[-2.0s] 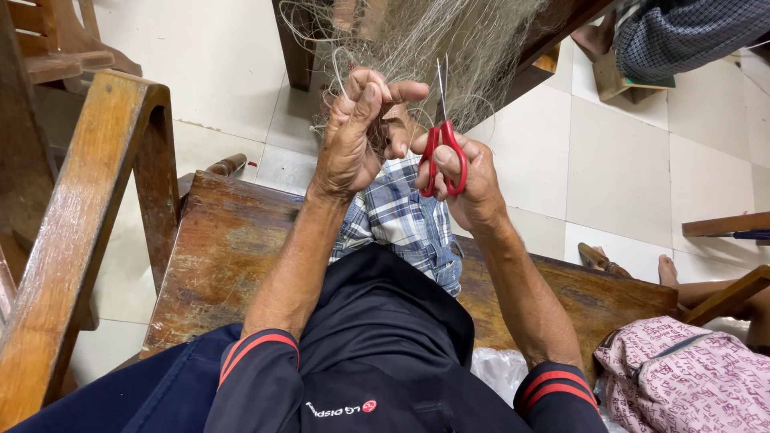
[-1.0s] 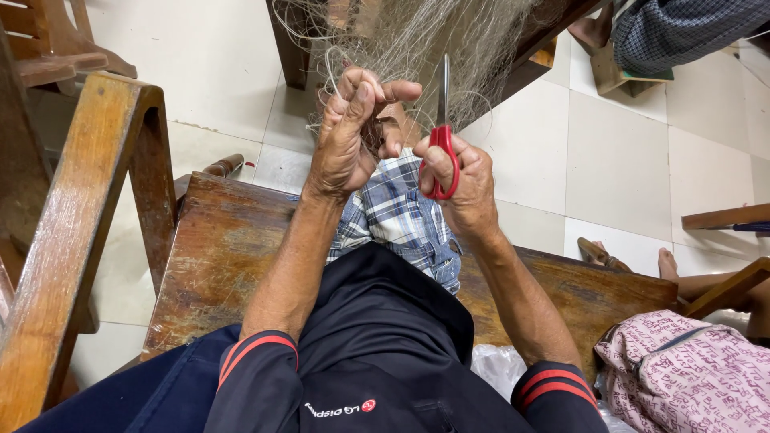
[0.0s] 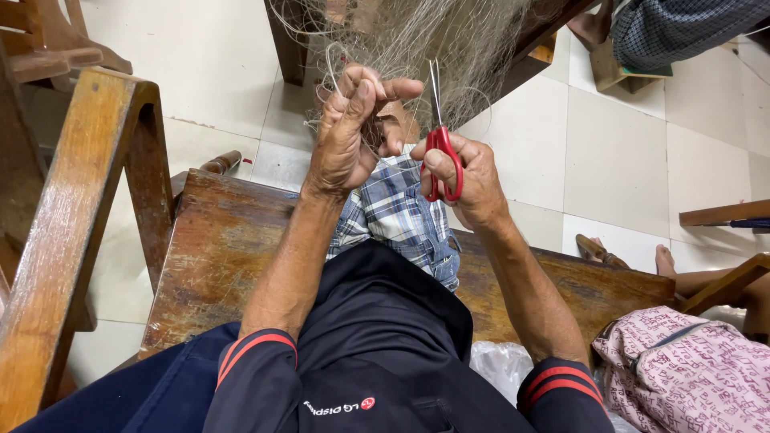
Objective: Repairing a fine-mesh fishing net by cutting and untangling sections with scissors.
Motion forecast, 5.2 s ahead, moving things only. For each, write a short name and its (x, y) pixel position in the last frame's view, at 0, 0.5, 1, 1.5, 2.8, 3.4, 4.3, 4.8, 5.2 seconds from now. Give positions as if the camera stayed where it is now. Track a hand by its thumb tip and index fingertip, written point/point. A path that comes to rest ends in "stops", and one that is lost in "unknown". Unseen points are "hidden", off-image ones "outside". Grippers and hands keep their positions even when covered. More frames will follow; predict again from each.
red-handled scissors: (439, 138) (438, 131) (435, 145) (501, 155) (537, 167) (531, 177) (516, 182) (509, 189) (495, 193)
fine-mesh fishing net: (419, 54) (421, 53) (421, 52) (427, 47) (430, 48) stops
left hand: (368, 83)/(378, 97) (369, 84)/(380, 98) (365, 83)/(374, 96) (363, 76)/(374, 89) (365, 86)/(376, 97) (353, 80)/(362, 90) (384, 68)/(388, 73) (371, 61)/(374, 70) (367, 60)/(369, 69)
right hand: (427, 155)/(415, 153) (424, 145)/(411, 144) (418, 163)/(416, 167) (491, 176)/(468, 153) (555, 182)/(509, 152) (545, 192)/(506, 164) (518, 204)/(485, 177) (510, 208)/(480, 181) (494, 213)/(466, 187)

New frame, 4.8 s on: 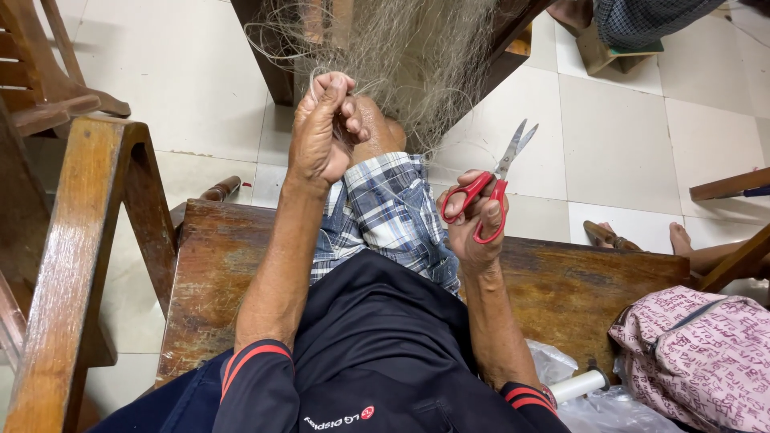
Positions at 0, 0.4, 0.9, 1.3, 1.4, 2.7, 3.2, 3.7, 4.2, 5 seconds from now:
red-handled scissors: (492, 184) (479, 190) (460, 192) (451, 194) (451, 194) (451, 192) (433, 188) (413, 179) (410, 171) (432, 171)
right hand: (494, 203)/(464, 180) (479, 210)/(451, 186) (455, 212)/(431, 189) (443, 215)/(421, 191) (443, 216)/(420, 192) (443, 209)/(424, 189) (417, 207)/(407, 186) (395, 200)/(395, 185) (388, 189)/(396, 174) (407, 182)/(411, 170)

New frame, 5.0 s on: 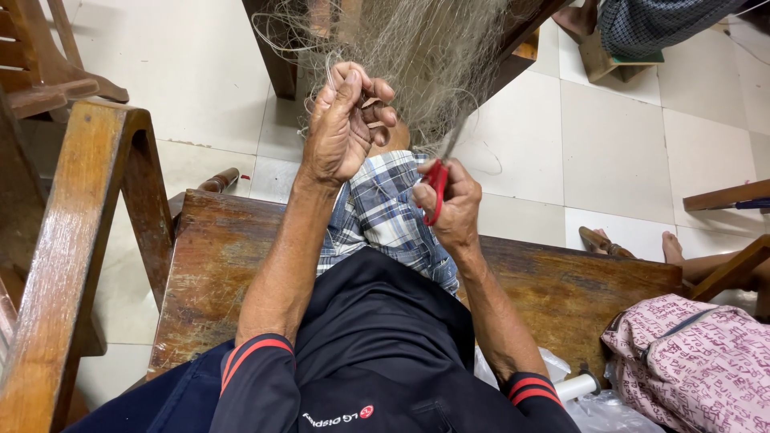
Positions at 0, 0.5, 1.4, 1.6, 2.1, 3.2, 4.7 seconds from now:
red-handled scissors: (440, 172) (447, 196) (479, 191) (477, 191) (507, 231) (502, 132) (643, 172)
left hand: (356, 74)/(362, 82) (341, 69)/(351, 77) (327, 60)/(335, 69) (326, 61)/(334, 71) (327, 60)/(337, 69) (296, 64)/(319, 69) (200, 76)/(224, 70)
right hand: (415, 182)/(419, 170) (421, 205)/(424, 189) (455, 194)/(457, 182) (456, 194)/(456, 182) (506, 268)/(471, 231) (513, 135)/(480, 119) (641, 179)/(613, 162)

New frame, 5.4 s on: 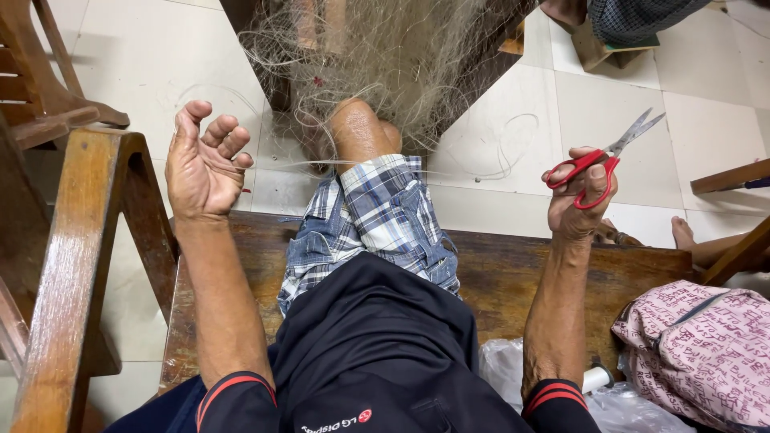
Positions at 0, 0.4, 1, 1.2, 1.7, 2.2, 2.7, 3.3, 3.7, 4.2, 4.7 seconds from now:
red-handled scissors: (604, 159) (608, 157) (559, 158) (549, 161) (494, 219) (452, 180) (426, 122) (440, 87) (478, 70) (447, 127) (456, 243)
fine-mesh fishing net: (390, 66) (390, 65) (388, 66) (388, 64) (386, 59) (389, 65) (386, 66) (383, 68) (389, 66) (382, 66) (374, 65)
left hand: (182, 117)/(206, 108) (177, 114)/(202, 107) (179, 124)/(207, 117) (185, 134)/(213, 127) (247, 165)/(275, 153) (183, 172)/(213, 150) (184, 176)/(214, 155) (181, 176)/(215, 160) (161, 175)/(195, 155) (145, 170)/(179, 148) (250, 190)/(281, 170)
right hand: (600, 163)/(578, 148) (602, 162)/(581, 147) (551, 165)/(534, 152) (541, 169)/(523, 154) (495, 237)/(464, 218) (426, 199)/(425, 176) (401, 142)/(412, 130) (437, 97)/(413, 108) (472, 81)/(443, 88) (440, 148)/(428, 144) (478, 296)/(416, 258)

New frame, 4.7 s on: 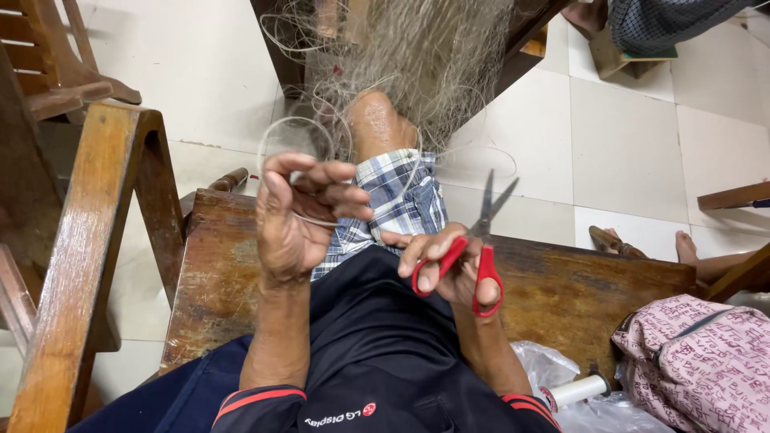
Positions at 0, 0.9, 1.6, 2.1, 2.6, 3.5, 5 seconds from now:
red-handled scissors: (474, 244) (597, 271) (619, 245) (553, 218) (574, 221) (536, 213) (558, 202)
fine-mesh fishing net: (407, 58) (424, 53) (418, 67) (418, 87) (424, 95) (410, 96) (409, 102)
left hand: (270, 177)/(302, 159) (398, 217)/(413, 210) (319, 158)/(340, 158) (344, 169)/(363, 173) (348, 170)/(358, 172) (288, 164)/(282, 166) (243, 154)/(248, 151)
right hand: (493, 299)/(432, 256) (606, 330)/(564, 273) (632, 276)/(592, 231) (559, 229)/(532, 204) (576, 238)/(548, 209) (537, 225)/(514, 202) (560, 204)/(539, 186)

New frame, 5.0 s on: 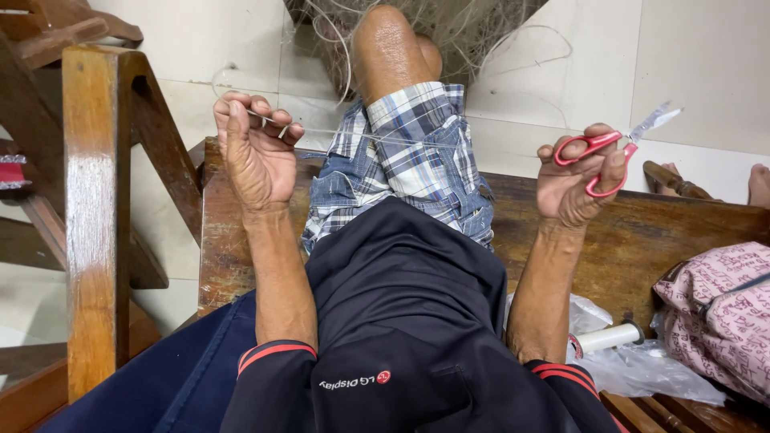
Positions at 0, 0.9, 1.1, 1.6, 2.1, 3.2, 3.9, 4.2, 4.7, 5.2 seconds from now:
red-handled scissors: (618, 146) (655, 133) (651, 138) (457, 163) (499, 123) (616, 105) (621, 102) (611, 93) (565, 98) (491, 202)
left hand: (236, 105)/(241, 100) (239, 105)/(245, 103) (232, 107)/(237, 100) (264, 129)/(262, 118) (271, 135)/(269, 126) (283, 123)/(272, 116) (277, 117)/(281, 116) (270, 118)/(276, 110) (265, 130)/(275, 124) (269, 129)/(275, 123)
right hand: (621, 149)/(596, 125) (674, 142)/(641, 114) (668, 150)/(635, 122) (486, 199)/(435, 179) (527, 167)/(469, 136) (628, 130)/(587, 96) (629, 124)/(588, 92) (621, 107)/(578, 81) (579, 116)/(536, 91) (458, 247)/(452, 205)

